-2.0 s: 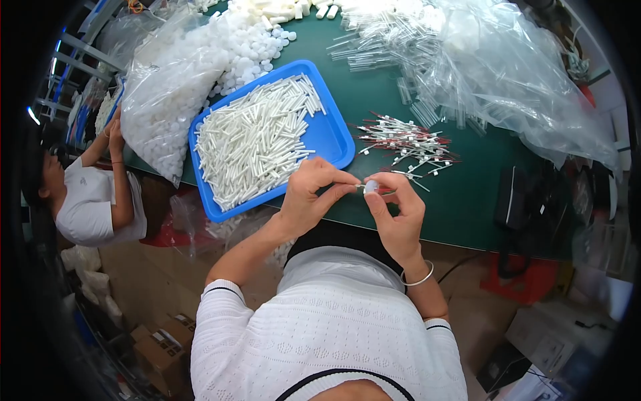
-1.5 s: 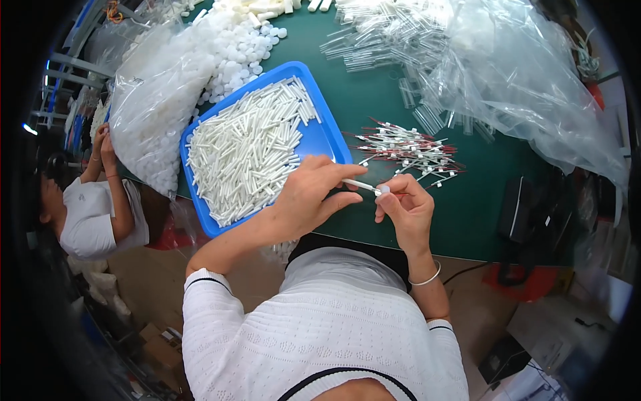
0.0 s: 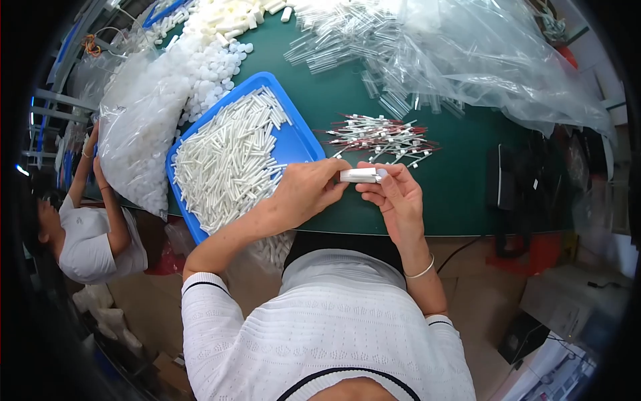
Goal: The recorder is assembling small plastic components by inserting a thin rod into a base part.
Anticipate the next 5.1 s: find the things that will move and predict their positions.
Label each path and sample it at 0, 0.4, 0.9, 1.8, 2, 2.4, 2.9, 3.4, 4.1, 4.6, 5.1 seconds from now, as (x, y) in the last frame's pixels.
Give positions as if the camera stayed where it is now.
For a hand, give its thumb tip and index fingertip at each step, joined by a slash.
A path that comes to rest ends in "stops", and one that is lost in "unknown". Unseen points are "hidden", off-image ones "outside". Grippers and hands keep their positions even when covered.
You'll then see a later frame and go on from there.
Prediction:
translucent round end cap: (382, 174) (388, 190) (427, 200) (391, 222) (381, 223) (360, 224) (361, 230) (358, 235) hidden hidden hidden
white foam cylinder: (358, 176) (369, 186) (412, 188) (371, 217) (362, 219) (352, 224) (345, 230) (351, 237) hidden hidden hidden
clear plastic tube: hidden hidden hidden (347, 214) (348, 219) (351, 224) (342, 230) (350, 238) hidden hidden hidden
thin rod with red wires: hidden hidden hidden (392, 179) (392, 179) (392, 179) (392, 179) (392, 179) (401, 178) (397, 204) (382, 203)
left hand: (342, 184)/(345, 173) (356, 195)/(365, 175) (389, 112)/(393, 104) (351, 224)/(361, 212) (353, 226)/(362, 208) (350, 225)/(352, 229) (354, 239)/(350, 229) (353, 240)/(355, 244) (276, 259)/(272, 249) (381, 207)/(389, 195) (266, 128)/(264, 125)
right hand: (387, 174)/(376, 168) (380, 196)/(387, 182) (409, 195)/(418, 182) (373, 225)/(373, 209) (369, 224)/(368, 208) (365, 230)/(363, 222) (364, 236)/(359, 224) (361, 239)/(353, 227) (405, 183)/(407, 179) (410, 205)/(412, 203) (383, 207)/(383, 202)

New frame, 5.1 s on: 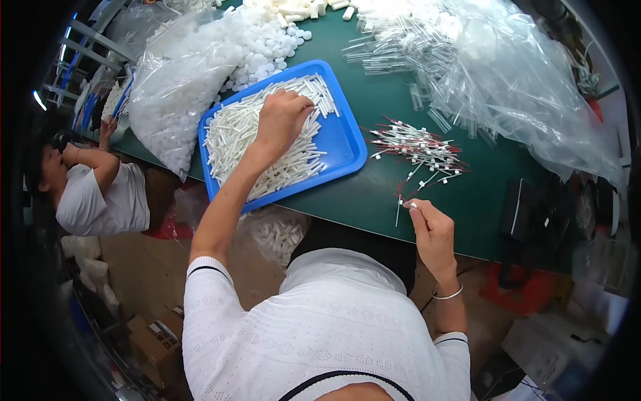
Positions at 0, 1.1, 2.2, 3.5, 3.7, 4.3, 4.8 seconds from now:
thin rod with red wires: (413, 206) (392, 192) (379, 210) (401, 185) (398, 188) (380, 203) (382, 201)
translucent round end cap: hidden (362, 151) (370, 206) (417, 183) (411, 186) (398, 194) (388, 199)
thin white sleeve: hidden hidden hidden (361, 184) (371, 191) (370, 202) (364, 197)
left hand: (313, 112)/(312, 108) (352, 143)/(366, 140) (366, 213)/(373, 198) (360, 184)/(366, 175) (367, 197)/(374, 191) (367, 206)/(367, 199) (363, 208)/(372, 184)
right hand: (411, 211)/(411, 206) (392, 195)/(388, 198) (371, 211)/(371, 204) (430, 186)/(417, 169) (424, 189)/(413, 173) (385, 198)/(385, 194) (384, 199)/(384, 195)

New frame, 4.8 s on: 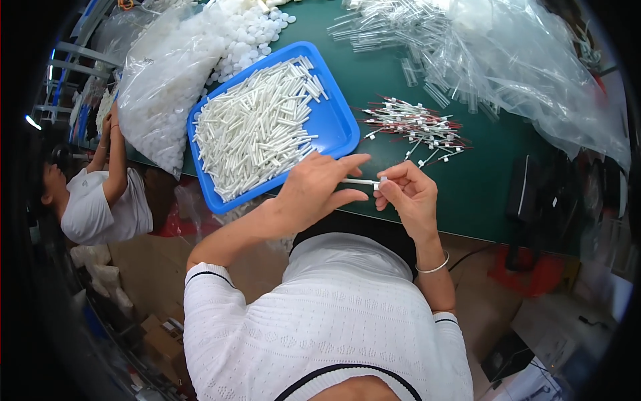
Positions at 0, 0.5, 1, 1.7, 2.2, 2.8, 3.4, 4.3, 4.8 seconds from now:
thin rod with red wires: (376, 185) (385, 171) (411, 174) (400, 158) (398, 173) (389, 184) hidden hidden hidden
translucent round end cap: (384, 182) (391, 168) (418, 170) (406, 163) (403, 173) (396, 181) hidden hidden (384, 208)
thin white sleeve: (358, 181) (370, 167) (396, 170) (390, 149) (382, 163) (373, 181) hidden hidden hidden
white foam cylinder: hidden hidden hidden (372, 166) (377, 169) (374, 177) (418, 167) (392, 196) (376, 207)
clear plastic tube: hidden hidden hidden hidden hidden hidden hidden (374, 192) (373, 206)
left hand: (358, 193)/(364, 167) (354, 146)/(356, 136) (299, 3)/(287, 7) (360, 180)/(364, 178) (373, 186)/(370, 157) (362, 189)/(367, 171) (394, 112)/(409, 107) (382, 202)/(391, 185) (373, 202)/(375, 207)
right hand: (379, 183)/(380, 178) (394, 170)/(391, 162) (419, 173)/(417, 160) (412, 164)/(400, 154) (412, 171)/(400, 162) (394, 187)/(392, 172) (417, 179)/(425, 169) (401, 206)/(403, 193) (389, 210)/(391, 208)

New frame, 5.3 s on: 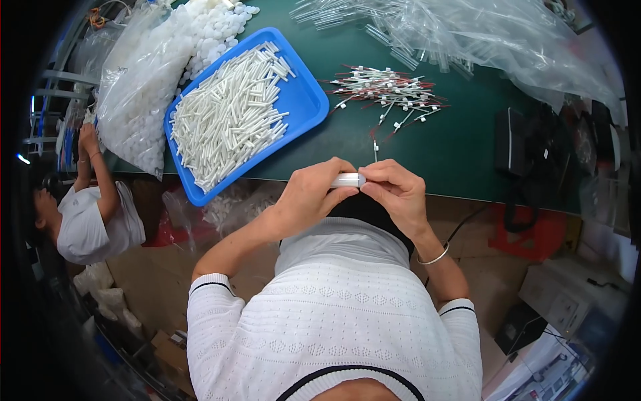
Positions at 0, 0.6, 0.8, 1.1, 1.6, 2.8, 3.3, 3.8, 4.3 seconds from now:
thin rod with red wires: hidden hidden (359, 162) (308, 193) hidden hidden hidden hidden hidden
translucent round end cap: (361, 180) (362, 195) (352, 175) (301, 204) hidden hidden hidden hidden hidden
white foam cylinder: (345, 180) (353, 204) (343, 189) (297, 208) hidden hidden hidden hidden hidden
clear plastic tube: (343, 180) (352, 205) (342, 190) (297, 208) hidden hidden hidden hidden hidden
thin rod with red wires: (376, 149) (376, 149) (376, 149) (372, 149) (388, 151) (360, 156) (351, 163) (344, 150) (347, 141)
translucent round end cap: hidden hidden hidden hidden hidden (329, 143) (328, 143) (336, 150) (334, 157)
left hand: (352, 192)/(349, 178) (352, 187)/(359, 216) (337, 170)/(364, 199) (296, 208)/(303, 200) (256, 82)/(256, 77) (316, 142)/(332, 131) (319, 145)/(329, 131) (330, 155)/(336, 141) (331, 165)/(333, 148)
right hand: (363, 188)/(361, 174) (363, 196)/(361, 193) (369, 168)/(376, 162) (378, 154)/(386, 151) (394, 155)/(392, 149) (363, 160)/(367, 163) (359, 168)/(360, 167) (349, 158)/(350, 154) (339, 163)/(330, 154)

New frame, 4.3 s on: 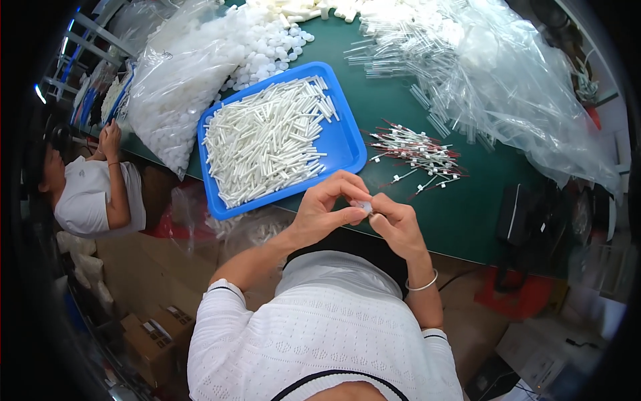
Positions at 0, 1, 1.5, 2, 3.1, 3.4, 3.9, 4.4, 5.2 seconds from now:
thin rod with red wires: (381, 199) (394, 184) (379, 198) (405, 178) (410, 195) (429, 181) (399, 184) hidden hidden
translucent round end cap: (365, 208) (410, 182) (413, 181) (415, 180) (417, 194) (435, 183) (405, 184) (398, 192) (409, 211)
thin white sleeve: hidden (370, 187) (373, 198) (392, 179) (398, 189) (416, 176) (387, 179) hidden hidden
white foam cylinder: hidden hidden hidden hidden (341, 31) (359, 62) (376, 181) (378, 191) (444, 197)
left hand: (362, 215)/(367, 200) (363, 195)/(371, 184) (363, 203)/(368, 197) (314, 27)/(314, 24) (341, 33)/(338, 28) (355, 72)/(351, 60) (368, 188)/(373, 176) (365, 197)/(375, 179) (415, 175)/(421, 165)
right hand: (367, 213)/(360, 203) (423, 187)/(407, 170) (381, 194)/(383, 198) (412, 189)/(415, 169) (421, 195)/(413, 185) (435, 182)/(427, 171) (413, 184)/(399, 172) (393, 200)/(396, 183) (446, 206)/(450, 189)

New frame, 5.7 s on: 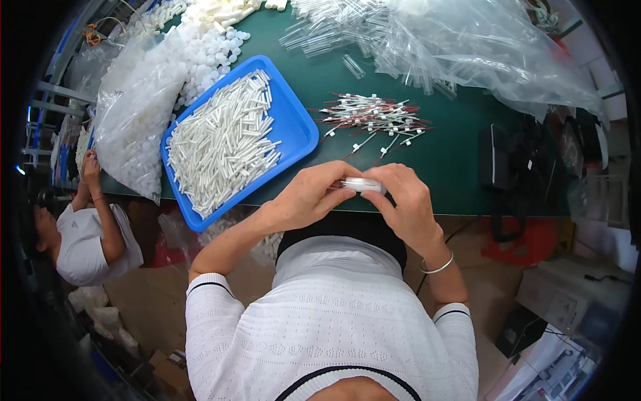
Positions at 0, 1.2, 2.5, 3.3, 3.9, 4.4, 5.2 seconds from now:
translucent round end cap: (384, 187) (353, 205) hidden hidden hidden hidden hidden
white foam cylinder: (365, 184) (342, 207) hidden hidden hidden hidden hidden
clear plastic tube: (346, 183) (340, 208) hidden hidden hidden hidden hidden
thin rod with red wires: (389, 146) (389, 146) (385, 149) (383, 149) (347, 179) (345, 188) (333, 181)
translucent round end cap: hidden hidden hidden hidden (320, 164) (324, 170) (327, 180)
left hand: (352, 192)/(360, 176) (347, 215)/(346, 199) (265, 243)/(267, 236) (240, 54)/(234, 50) (307, 160)/(321, 150) (313, 169)/(325, 157) (324, 187)/(326, 173)
right hand: (370, 192)/(371, 170) (354, 208)/(351, 197) (395, 157)/(389, 145) (387, 155)/(383, 145) (350, 181)/(353, 184) (348, 191)/(353, 192) (332, 186)/(330, 181)

